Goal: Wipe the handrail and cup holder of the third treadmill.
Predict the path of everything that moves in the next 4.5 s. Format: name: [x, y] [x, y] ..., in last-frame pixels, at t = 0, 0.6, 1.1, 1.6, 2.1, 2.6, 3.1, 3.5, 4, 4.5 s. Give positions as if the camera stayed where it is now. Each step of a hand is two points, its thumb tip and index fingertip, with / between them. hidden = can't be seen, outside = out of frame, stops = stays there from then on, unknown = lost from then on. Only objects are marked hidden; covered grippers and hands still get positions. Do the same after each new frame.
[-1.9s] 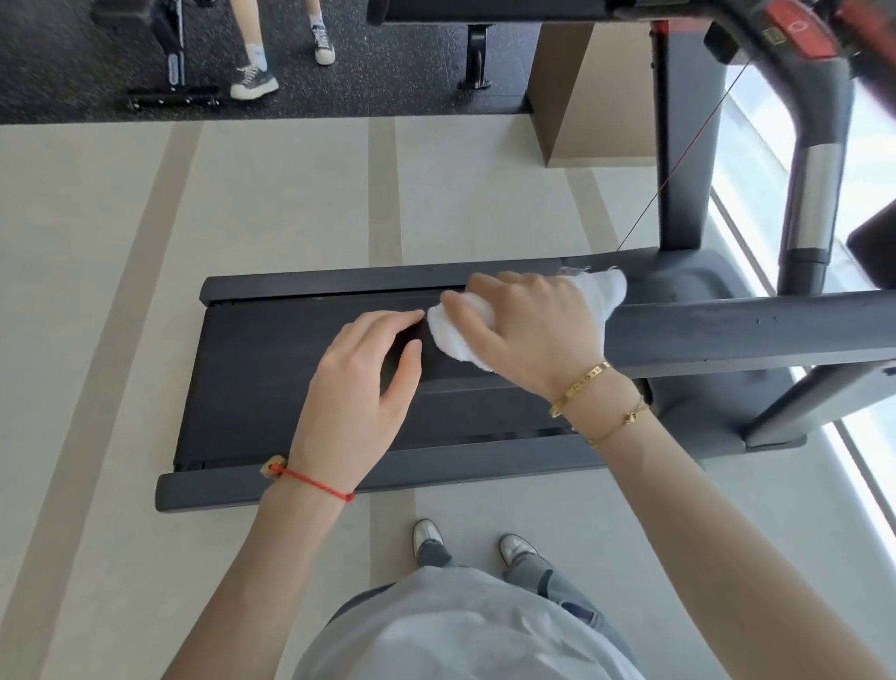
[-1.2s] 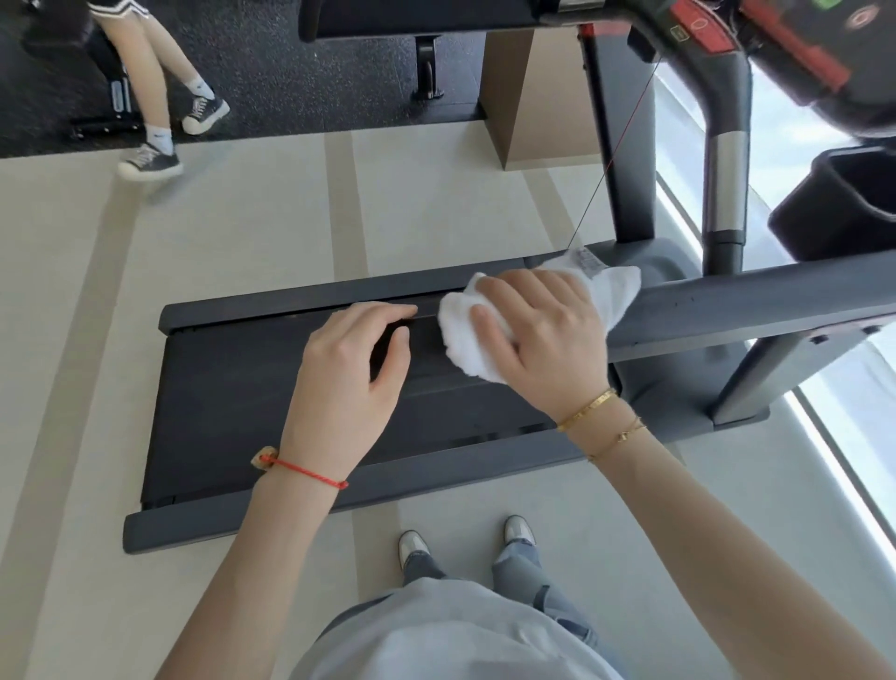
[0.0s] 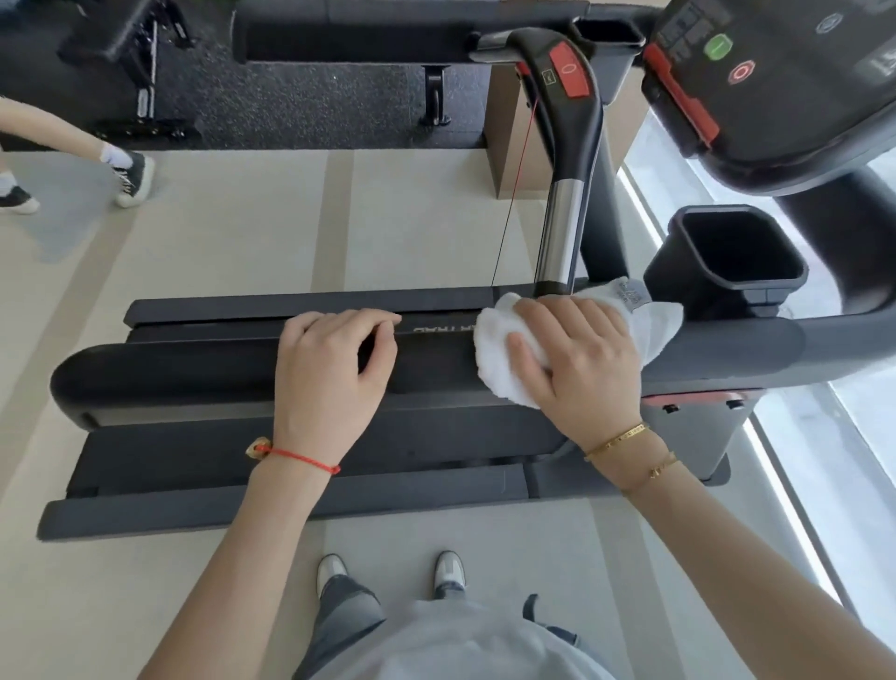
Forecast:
white cleaning cloth: [574, 339] [427, 345] [301, 332] [253, 342] [204, 339] [204, 338] [166, 348] [241, 334] [386, 334] [601, 333]
left hand: [382, 323]/[396, 324] [288, 320]/[306, 311] [137, 333]/[161, 323] [63, 350]/[91, 335] [62, 348]/[92, 337] [63, 350]/[94, 335] [50, 350]/[89, 347] [71, 343]/[103, 334] [237, 334]/[252, 338] [439, 326]/[445, 334]
right hand: [519, 321]/[524, 306] [328, 368]/[378, 317] [203, 318]/[275, 330] [169, 321]/[236, 339] [126, 318]/[206, 347] [138, 319]/[188, 334] [63, 368]/[126, 322] [176, 304]/[234, 348] [315, 316]/[372, 325] [534, 331]/[557, 307]

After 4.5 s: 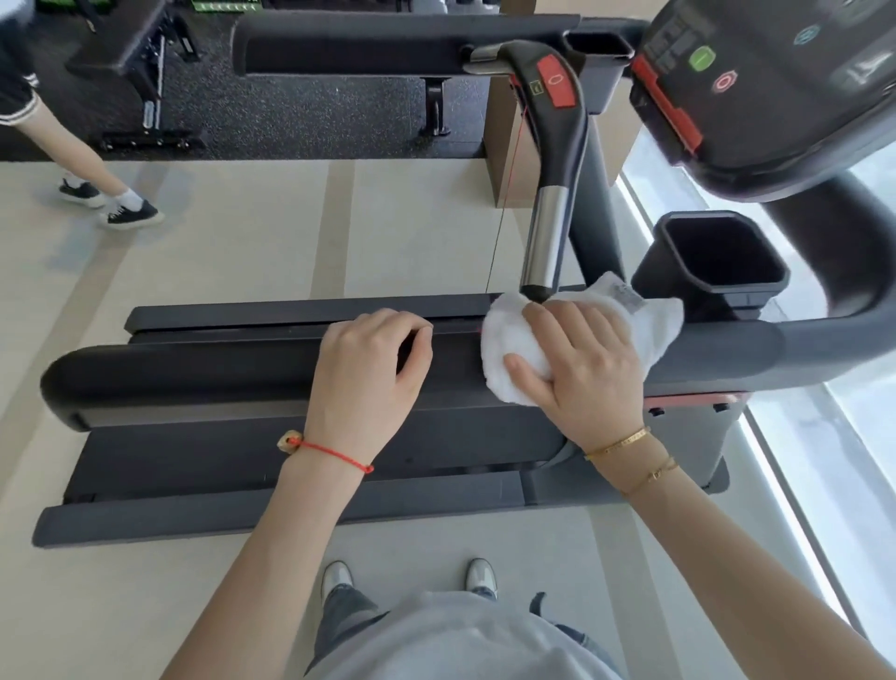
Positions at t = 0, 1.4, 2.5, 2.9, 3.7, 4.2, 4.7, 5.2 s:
white cleaning cloth: [577, 336] [674, 335] [796, 277] [758, 252] [738, 227] [698, 223] [693, 225] [709, 227]
left hand: [418, 330]/[425, 338] [570, 320]/[574, 322] [688, 248]/[655, 216] [680, 251]/[651, 219] [685, 249]/[656, 220] [687, 250]/[665, 220] [688, 248]/[661, 217] [688, 248]/[668, 223]
right hand: [511, 334]/[535, 311] [607, 331]/[619, 308] [756, 279]/[795, 256] [734, 252]/[755, 241] [727, 235]/[726, 199] [700, 242]/[686, 191] [693, 233]/[675, 196] [712, 241]/[705, 181]

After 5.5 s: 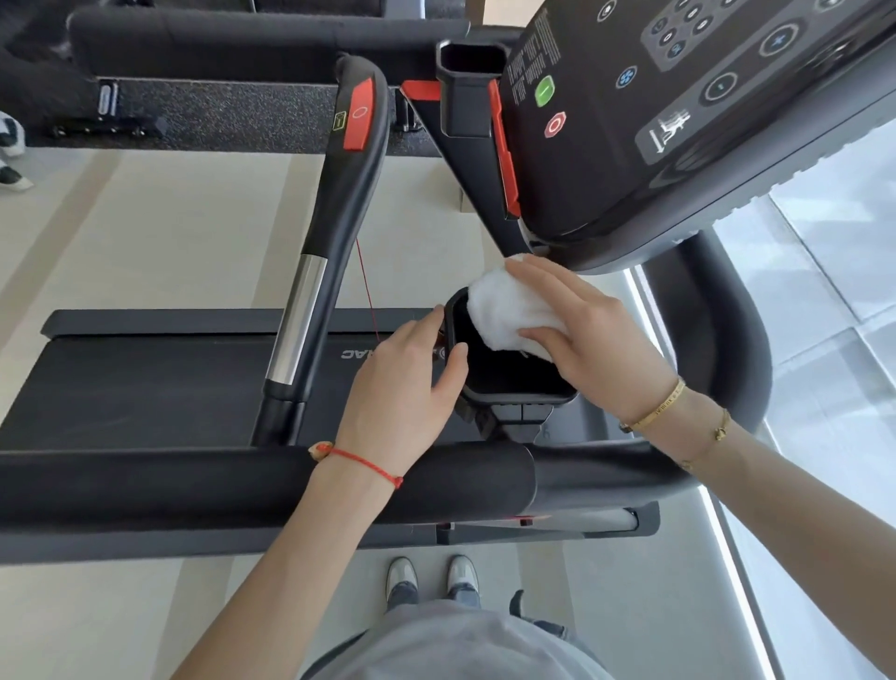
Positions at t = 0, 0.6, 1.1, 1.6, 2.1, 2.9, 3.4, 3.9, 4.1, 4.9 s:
white cleaning cloth: [515, 311] [579, 348] [573, 358] [566, 346] [597, 364] [551, 370] [526, 381] [505, 352] [503, 362] [555, 386]
left hand: [462, 339]/[453, 296] [461, 340]/[451, 303] [462, 342]/[457, 316] [461, 343]/[452, 308] [452, 333]/[448, 301] [417, 359]/[424, 334] [408, 373]/[418, 342] [392, 402]/[403, 385] [392, 404]/[404, 386] [415, 384]/[423, 355]
right hand: [527, 323]/[516, 258] [560, 343]/[586, 310] [536, 342]/[569, 332] [535, 318]/[567, 307] [587, 382]/[596, 346] [498, 410]/[500, 382] [481, 417]/[487, 379] [438, 310]/[453, 312] [422, 326]/[464, 331] [521, 417]/[525, 371]

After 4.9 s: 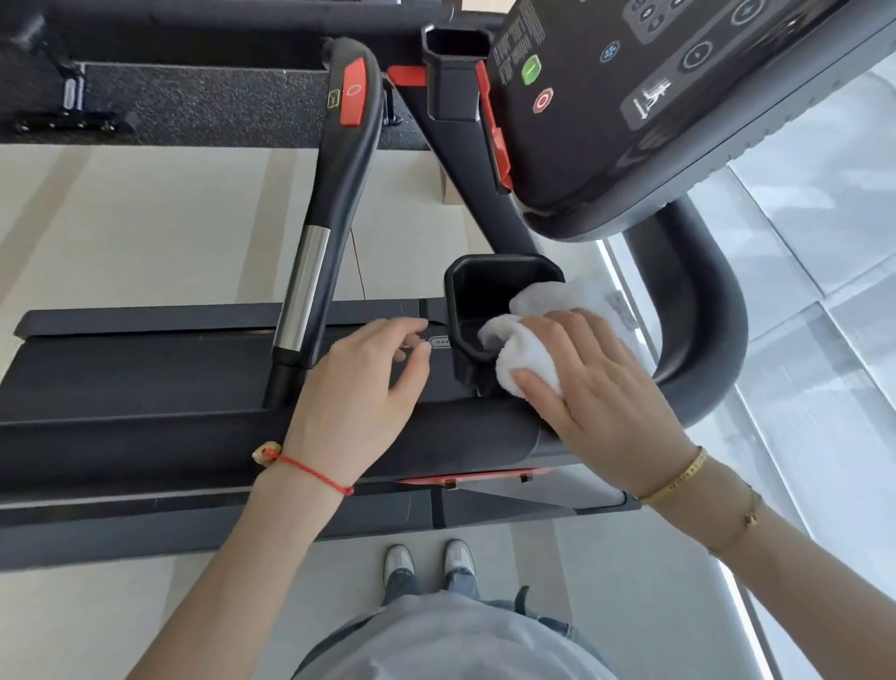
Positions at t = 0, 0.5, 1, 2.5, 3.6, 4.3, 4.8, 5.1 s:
white cleaning cloth: [552, 339] [533, 303] [515, 285] [550, 315] [565, 332] [518, 349] [532, 359] [491, 394]
left hand: [422, 342]/[427, 318] [466, 318]/[447, 268] [466, 316]/[443, 264] [467, 318]/[450, 268] [445, 334]/[445, 295] [426, 351]/[433, 334] [358, 389]/[374, 367] [285, 412]/[302, 394]
right hand: [522, 368]/[523, 330] [532, 309]/[555, 270] [521, 300]/[528, 250] [552, 338]/[561, 273] [548, 349]/[527, 331] [449, 360]/[499, 357] [505, 382]/[487, 354] [427, 457]/[434, 392]

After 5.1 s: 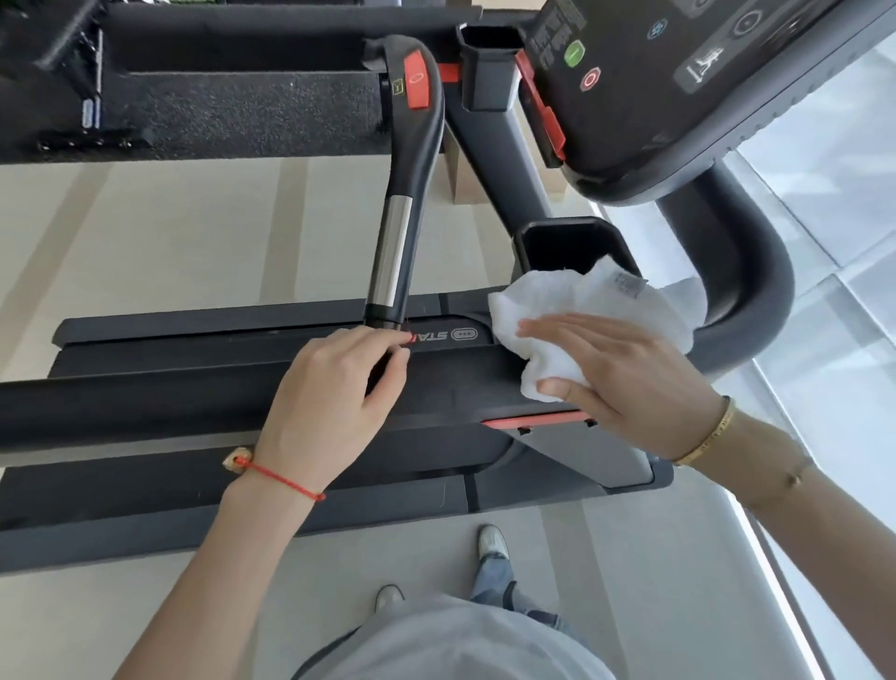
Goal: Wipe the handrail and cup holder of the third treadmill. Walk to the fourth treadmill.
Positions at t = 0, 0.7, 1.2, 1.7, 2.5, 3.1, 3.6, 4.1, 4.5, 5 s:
white cleaning cloth: [588, 322] [588, 353] [498, 355] [487, 354] [79, 387] outside outside outside outside outside
left hand: [401, 352]/[409, 339] [339, 361]/[349, 359] [341, 363]/[349, 362] [267, 355]/[277, 354] outside outside outside outside outside unknown
right hand: [539, 376]/[527, 332] [515, 359]/[508, 333] [400, 371]/[434, 346] [398, 377]/[420, 337] outside/[44, 363] outside outside outside outside outside

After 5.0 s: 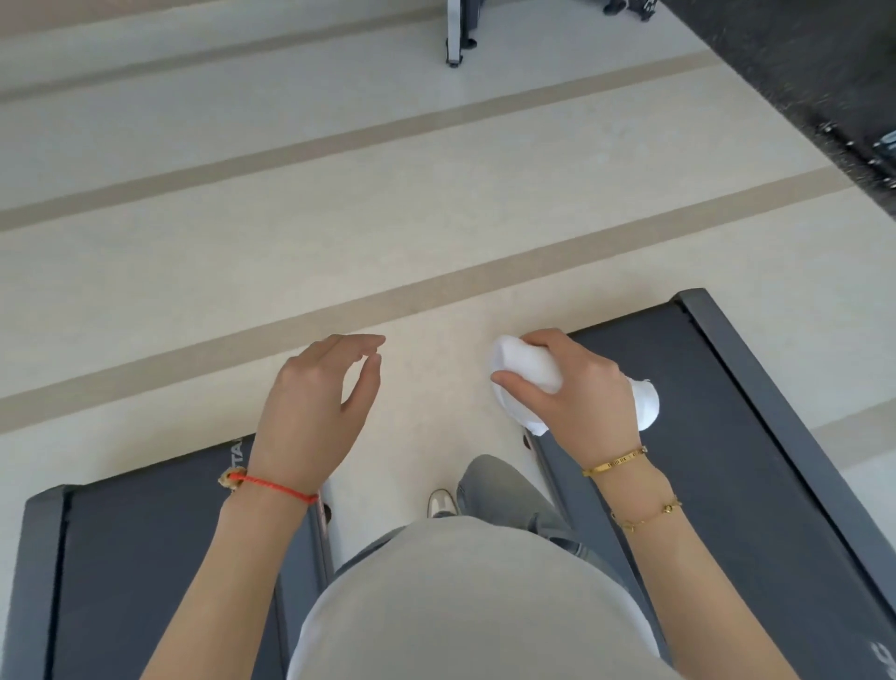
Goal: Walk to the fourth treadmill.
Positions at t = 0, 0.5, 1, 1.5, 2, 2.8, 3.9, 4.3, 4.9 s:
white cleaning cloth: [560, 387] [540, 203] [622, 74] [701, 16] [800, 20] outside outside outside outside
left hand: [368, 363]/[378, 345] [416, 166]/[424, 162] [518, 25]/[525, 27] outside outside outside outside outside outside
right hand: [497, 371]/[523, 345] [495, 186]/[518, 178] [588, 55]/[611, 59] outside/[703, 11] outside/[808, 20] outside outside outside outside

